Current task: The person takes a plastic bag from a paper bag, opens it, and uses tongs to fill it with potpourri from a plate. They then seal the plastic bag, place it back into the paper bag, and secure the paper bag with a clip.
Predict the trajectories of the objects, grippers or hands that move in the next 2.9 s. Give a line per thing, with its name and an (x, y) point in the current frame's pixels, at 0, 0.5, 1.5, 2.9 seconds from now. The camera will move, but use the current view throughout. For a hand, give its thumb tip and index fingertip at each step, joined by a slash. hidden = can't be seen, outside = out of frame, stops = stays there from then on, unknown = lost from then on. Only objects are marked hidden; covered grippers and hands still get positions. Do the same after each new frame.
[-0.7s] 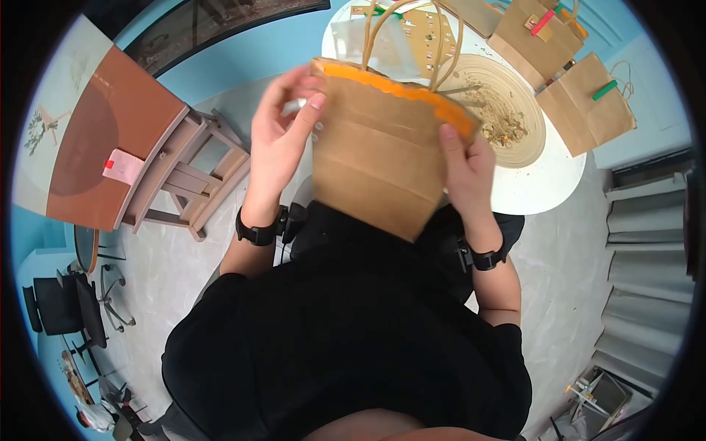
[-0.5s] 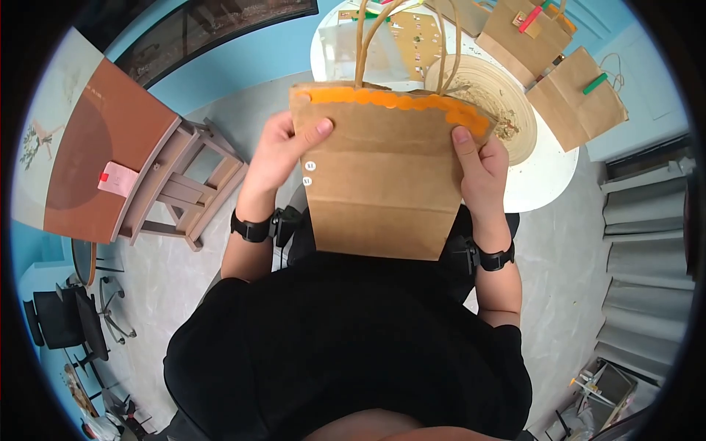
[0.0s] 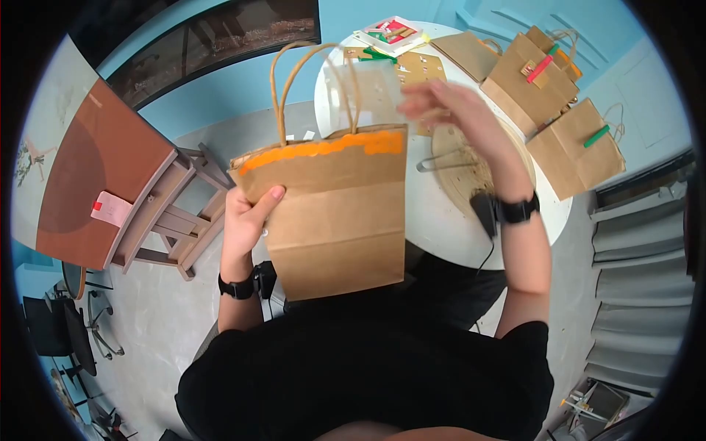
brown paper bag with orange trim: (334, 213) (297, 198) (296, 200) (327, 221)
green plastic clip: (378, 54) (366, 51) (324, 111) (355, 195)
left hand: (282, 189)/(287, 183) (253, 189)/(258, 187) (264, 190)/(271, 185) (295, 201)/(299, 191)
right hand: (423, 85)/(406, 97) (380, 57)/(381, 56) (382, 115)/(369, 101) (354, 204)/(346, 161)

